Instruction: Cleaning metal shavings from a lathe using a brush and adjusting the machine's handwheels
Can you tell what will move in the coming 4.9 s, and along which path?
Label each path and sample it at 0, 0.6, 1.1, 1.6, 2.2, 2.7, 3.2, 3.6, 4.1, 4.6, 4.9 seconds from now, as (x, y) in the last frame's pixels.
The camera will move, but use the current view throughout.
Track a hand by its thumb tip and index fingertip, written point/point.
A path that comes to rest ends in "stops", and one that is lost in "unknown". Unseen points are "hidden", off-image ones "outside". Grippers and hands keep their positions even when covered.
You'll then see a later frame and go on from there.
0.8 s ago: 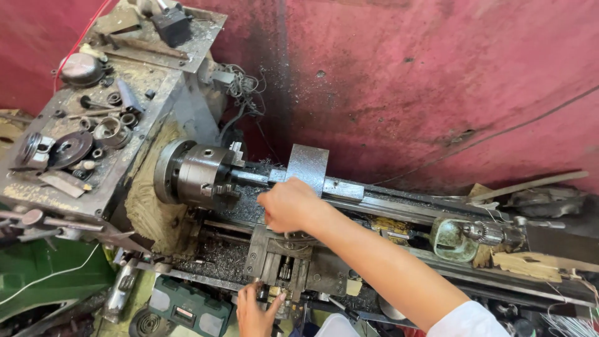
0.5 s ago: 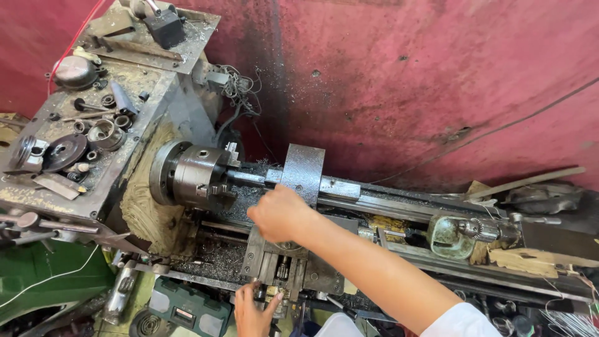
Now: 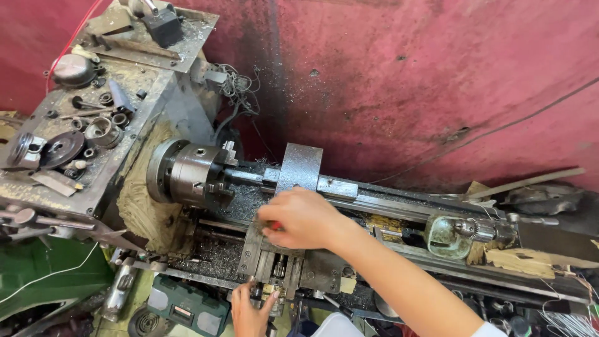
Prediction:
red-handled paintbrush: (271, 226) (296, 238) (288, 252) (327, 282) (358, 220) (349, 245) (363, 252) (377, 235) (379, 222) (361, 228) (352, 246)
right hand: (268, 232)/(272, 227) (300, 254)/(294, 251) (288, 284)/(290, 275) (328, 288)/(325, 283) (358, 222)/(358, 220) (348, 252)/(345, 245) (367, 258)/(367, 253) (378, 239)/(377, 238) (381, 225)/(383, 226) (362, 229)/(363, 230) (355, 251)/(356, 249)

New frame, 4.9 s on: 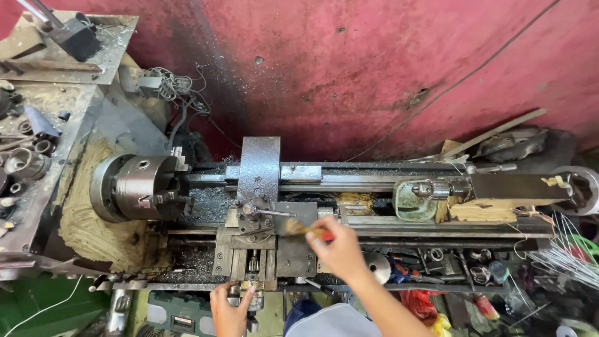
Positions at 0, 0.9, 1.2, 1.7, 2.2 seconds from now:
red-handled paintbrush: (308, 230) (311, 271) (298, 248) (292, 253) (312, 249)
right hand: (311, 235)/(313, 233) (315, 280)/(312, 269) (308, 264)/(294, 246) (306, 270)/(290, 250) (324, 264)/(313, 245)

